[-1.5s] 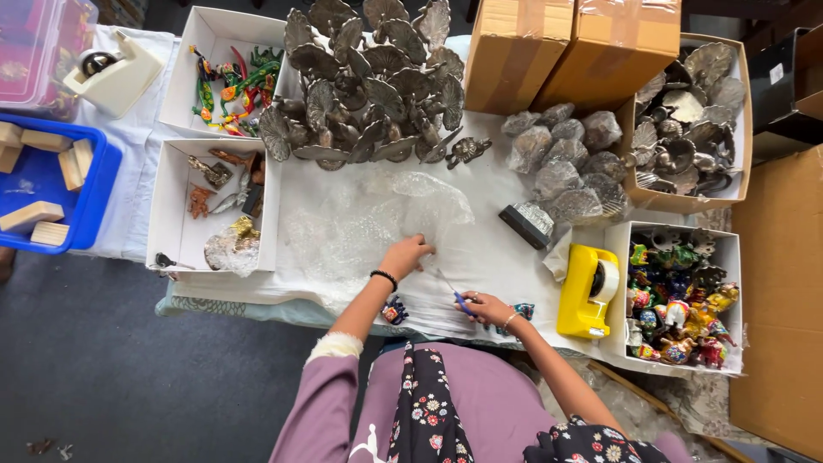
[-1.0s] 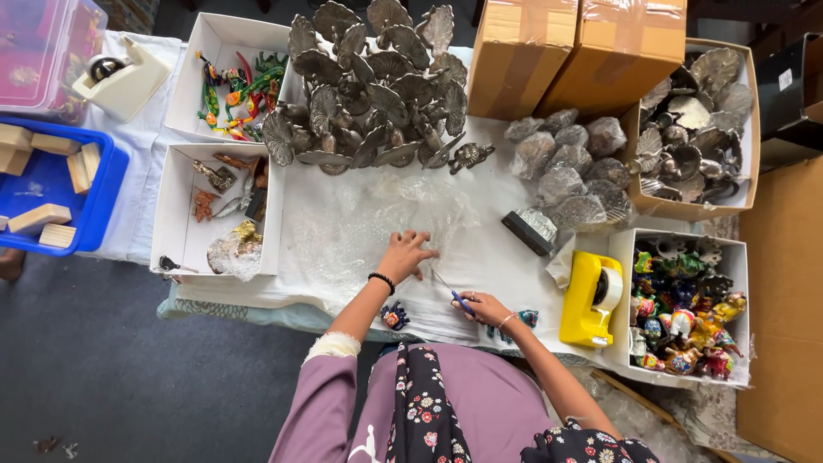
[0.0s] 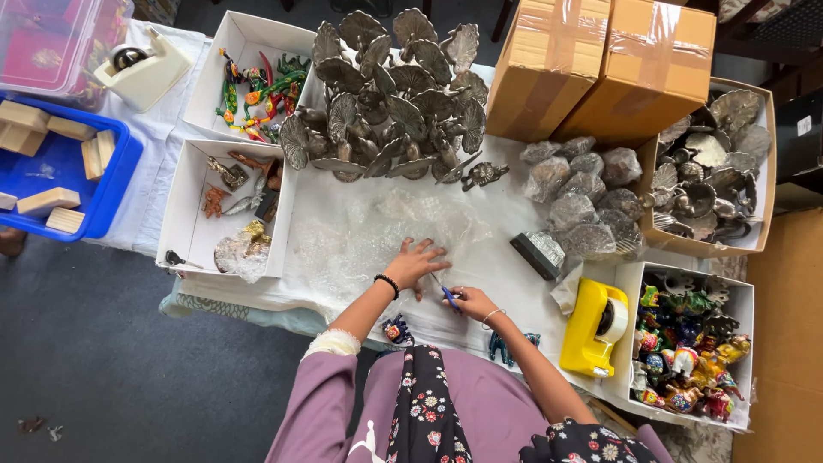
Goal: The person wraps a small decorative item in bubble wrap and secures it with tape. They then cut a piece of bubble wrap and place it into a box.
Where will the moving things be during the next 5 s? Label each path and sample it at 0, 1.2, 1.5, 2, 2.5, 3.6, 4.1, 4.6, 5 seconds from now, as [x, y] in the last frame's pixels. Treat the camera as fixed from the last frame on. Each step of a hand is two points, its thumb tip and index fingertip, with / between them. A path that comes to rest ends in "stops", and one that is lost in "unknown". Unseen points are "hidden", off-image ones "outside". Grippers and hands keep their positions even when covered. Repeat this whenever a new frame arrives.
blue-handled scissors: [444, 291] [448, 283] [434, 276] [431, 274] [425, 265] [425, 260] [419, 269] [416, 266] [408, 278]
bubble wrap sheet: [388, 242] [389, 233] [385, 231] [386, 241] [385, 246] [390, 240] [388, 237] [324, 218] [298, 269]
left hand: [415, 299]/[450, 265] [407, 284]/[433, 252] [406, 289]/[436, 249] [404, 261]/[415, 238] [398, 266]/[412, 233] [401, 259]/[428, 244] [405, 278]/[444, 244] [370, 202]/[360, 216] [348, 260]/[348, 281]
right hand: [444, 301]/[446, 298] [446, 292]/[449, 295] [433, 285]/[435, 287] [432, 286]/[432, 283] [423, 273]/[427, 271] [418, 263]/[426, 270] [422, 275]/[417, 272] [426, 284]/[417, 276] [419, 293]/[408, 284]

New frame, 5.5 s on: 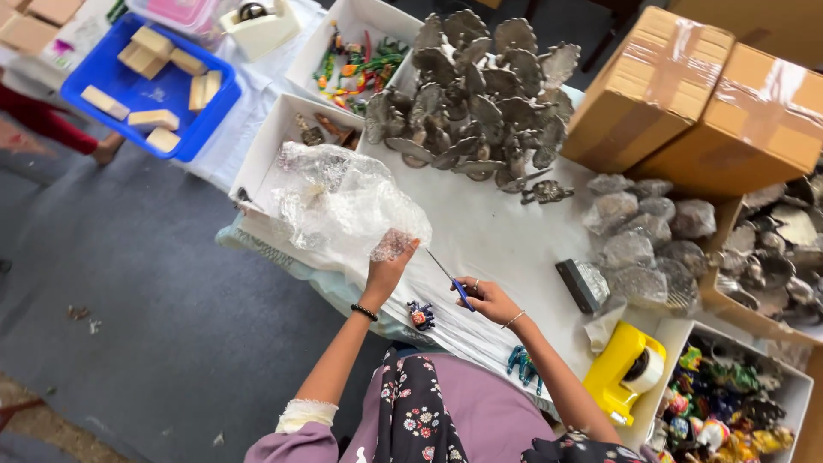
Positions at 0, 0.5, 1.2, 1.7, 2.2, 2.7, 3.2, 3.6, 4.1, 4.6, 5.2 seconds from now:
blue-handled scissors: [454, 280] [484, 274] [495, 276] [493, 271] [500, 274] [499, 274] [506, 281] [548, 335] [556, 341] stops
bubble wrap sheet: [350, 208] [400, 210] [408, 209] [417, 212] [424, 216] [443, 215] [433, 213] [443, 223] [437, 251] [372, 233] [404, 193]
cut piece of bubble wrap: hidden hidden hidden hidden hidden hidden hidden hidden hidden [414, 126] [321, 163]
left hand: [416, 245]/[410, 241] [451, 245]/[455, 241] [457, 250]/[468, 231] [464, 256]/[476, 231] [464, 256]/[480, 230] [462, 256]/[486, 220] [470, 263]/[492, 220] [501, 268]/[502, 220] [453, 230]/[459, 216] [407, 242]/[404, 246] [410, 241]/[418, 243]
right hand: [464, 297]/[453, 286] [485, 295]/[479, 287] [507, 295]/[495, 283] [507, 290]/[493, 273] [514, 290]/[500, 276] [513, 291]/[500, 276] [518, 301]/[509, 283] [565, 345]/[559, 344] [490, 287]/[491, 296] [362, 193]/[353, 165] [382, 191]/[386, 168]

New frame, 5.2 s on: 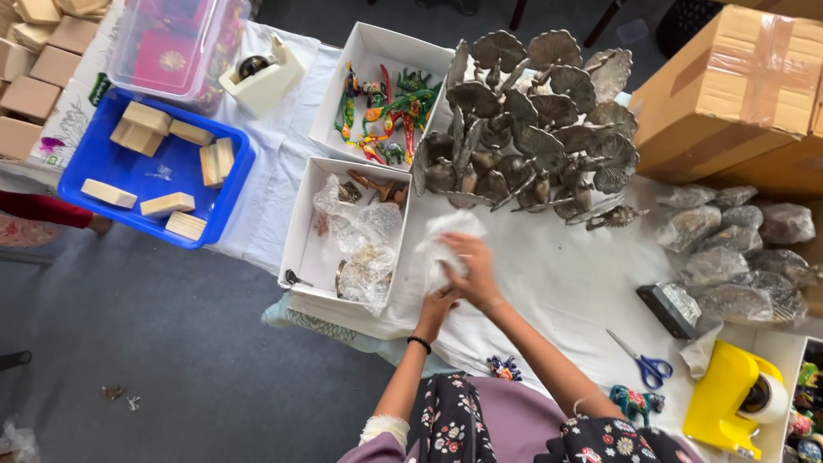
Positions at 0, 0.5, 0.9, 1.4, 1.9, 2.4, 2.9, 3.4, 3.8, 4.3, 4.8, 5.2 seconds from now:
bubble wrap sheet: [445, 251] [521, 289] [546, 309] [610, 318] [573, 299] [518, 269] [493, 257] [534, 288] [545, 299] [517, 293] [509, 282] [519, 293]
left hand: [457, 292]/[464, 290] [534, 334]/[538, 328] [573, 325]/[561, 302] [570, 334]/[549, 316] [524, 293]/[530, 294] [469, 280]/[475, 280] [530, 313]/[524, 299] [493, 301]/[490, 292] [529, 320]/[533, 301] [512, 345]/[527, 313] [539, 321]/[527, 286] [551, 320]/[524, 293]
right hand: [433, 267]/[432, 242] [564, 311]/[560, 307] [604, 352]/[620, 332] [658, 313]/[649, 311] [645, 297]/[607, 277] [593, 320]/[588, 322] [545, 303]/[535, 304] [570, 319]/[585, 322] [575, 318]/[608, 309] [553, 297]/[550, 299] [533, 314]/[545, 303] [585, 298]/[586, 295]

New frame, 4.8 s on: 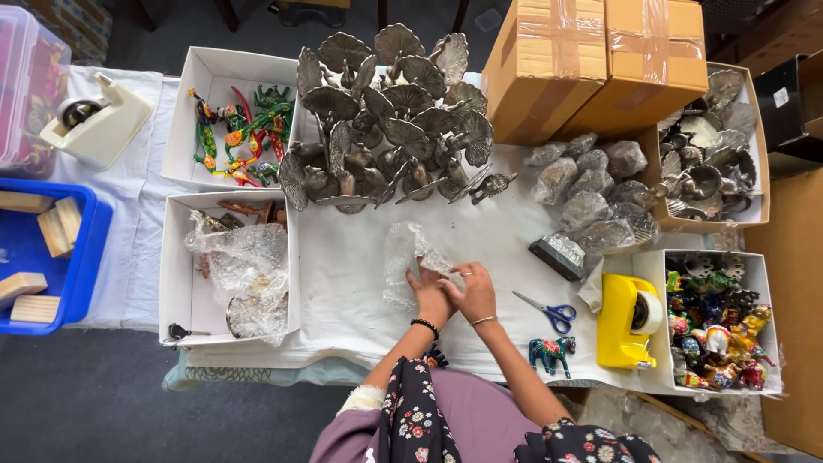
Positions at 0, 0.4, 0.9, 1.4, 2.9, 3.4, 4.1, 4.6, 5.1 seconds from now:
blue-handled scissors: [548, 310] [548, 310] [548, 310] [548, 310] [548, 310] [548, 311] [511, 317] [475, 331] [454, 321]
bubble wrap sheet: [419, 261] [431, 269] [426, 262] [424, 270] [410, 279] [398, 276] [397, 250] [391, 258] [388, 257]
left hand: [457, 291]/[440, 262] [464, 287]/[437, 268] [456, 294]/[426, 252] [452, 291]/[417, 260] [469, 305]/[458, 263] [455, 270]/[442, 246] [438, 263]/[443, 257] [420, 280]/[442, 270] [415, 303]/[444, 265]
right hand: [442, 285]/[451, 272] [487, 259]/[489, 257] [476, 271]/[496, 245] [478, 268]/[479, 263] [521, 286]/[523, 276] [561, 325]/[561, 302] [520, 332]/[520, 314] [477, 347]/[475, 340] [458, 333]/[451, 331]

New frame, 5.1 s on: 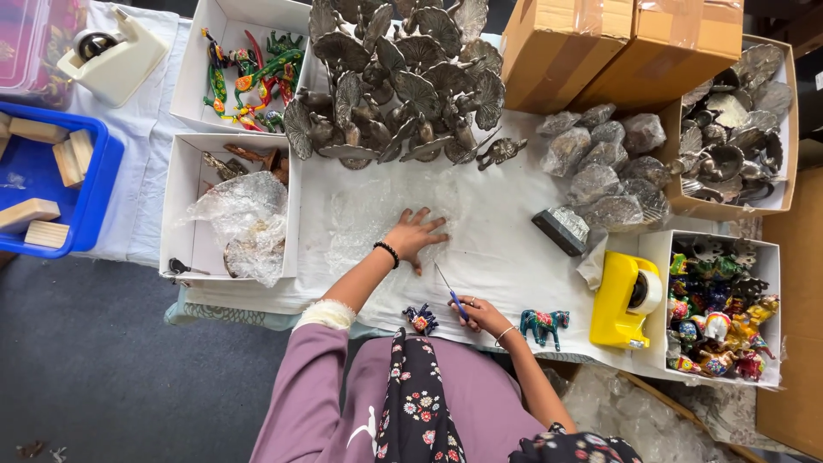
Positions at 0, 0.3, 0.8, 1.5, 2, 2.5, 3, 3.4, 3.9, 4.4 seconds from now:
blue-handled scissors: [453, 293] [453, 288] [451, 280] [454, 276] [454, 276] [442, 264] [439, 259] [440, 264] [449, 267] [455, 278]
bubble wrap sheet: [392, 225] [398, 221] [399, 221] [397, 223] [398, 223] [399, 221] [406, 224] [405, 229] [411, 236] [396, 237]
left hand: [415, 273]/[447, 237] [425, 286]/[453, 238] [425, 282]/[453, 234] [418, 269]/[449, 239] [419, 276]/[452, 234] [419, 271]/[457, 236] [421, 279]/[464, 238] [422, 230]/[417, 192] [428, 224]/[414, 226] [404, 229]/[405, 224]
right hand: [456, 306]/[449, 304] [456, 302]/[451, 297] [453, 294]/[451, 292] [459, 291]/[457, 285] [457, 290]/[456, 286] [446, 278]/[449, 269] [439, 267]/[447, 267] [441, 280]/[438, 277] [452, 279]/[448, 282] [461, 291]/[456, 292]

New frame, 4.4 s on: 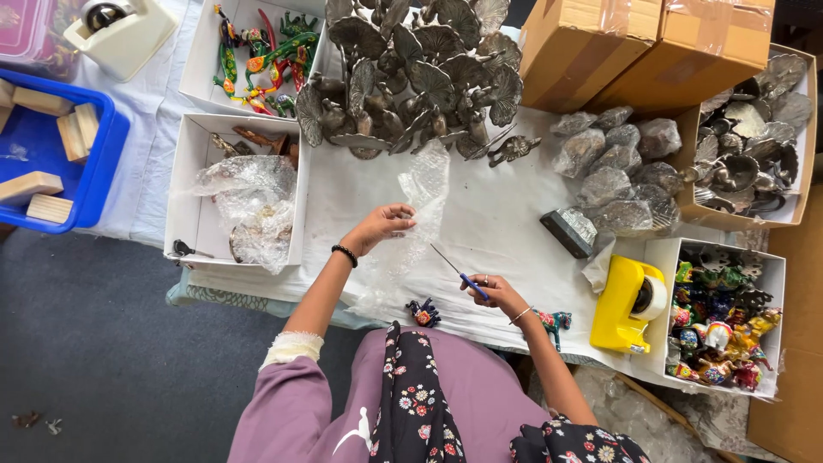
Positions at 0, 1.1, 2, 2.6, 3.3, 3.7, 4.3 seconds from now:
blue-handled scissors: [462, 275] [427, 256] [437, 257] [437, 259] [432, 255] [438, 258] [466, 276]
bubble wrap sheet: [405, 231] [385, 248] [368, 251] [370, 251] [373, 250] [373, 262] [369, 272]
left hand: [413, 224]/[415, 218] [386, 260]/[404, 213] [384, 258]/[402, 207] [386, 266]/[411, 212] [396, 264]/[419, 206] stops
right hand: [467, 289]/[462, 290] [444, 266]/[428, 260] [452, 268]/[437, 263] [454, 267]/[437, 261] [450, 265]/[434, 256] [453, 268]/[438, 258] [475, 286]/[464, 267]

